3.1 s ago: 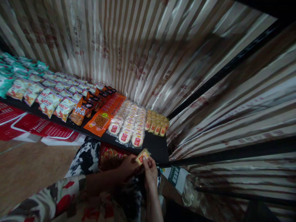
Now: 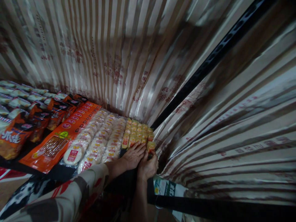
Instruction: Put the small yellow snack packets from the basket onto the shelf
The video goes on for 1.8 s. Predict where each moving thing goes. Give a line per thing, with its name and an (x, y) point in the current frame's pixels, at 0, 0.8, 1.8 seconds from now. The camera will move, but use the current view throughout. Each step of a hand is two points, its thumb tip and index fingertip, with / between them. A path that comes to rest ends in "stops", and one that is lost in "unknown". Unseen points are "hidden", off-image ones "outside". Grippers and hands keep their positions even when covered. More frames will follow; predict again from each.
right hand: (148, 151)/(151, 150) (146, 153)/(145, 149) (148, 155)/(148, 149)

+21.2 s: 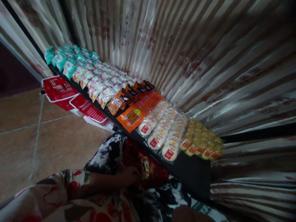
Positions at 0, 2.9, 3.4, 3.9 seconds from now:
small yellow snack packet: hidden hidden (142, 169) (153, 171)

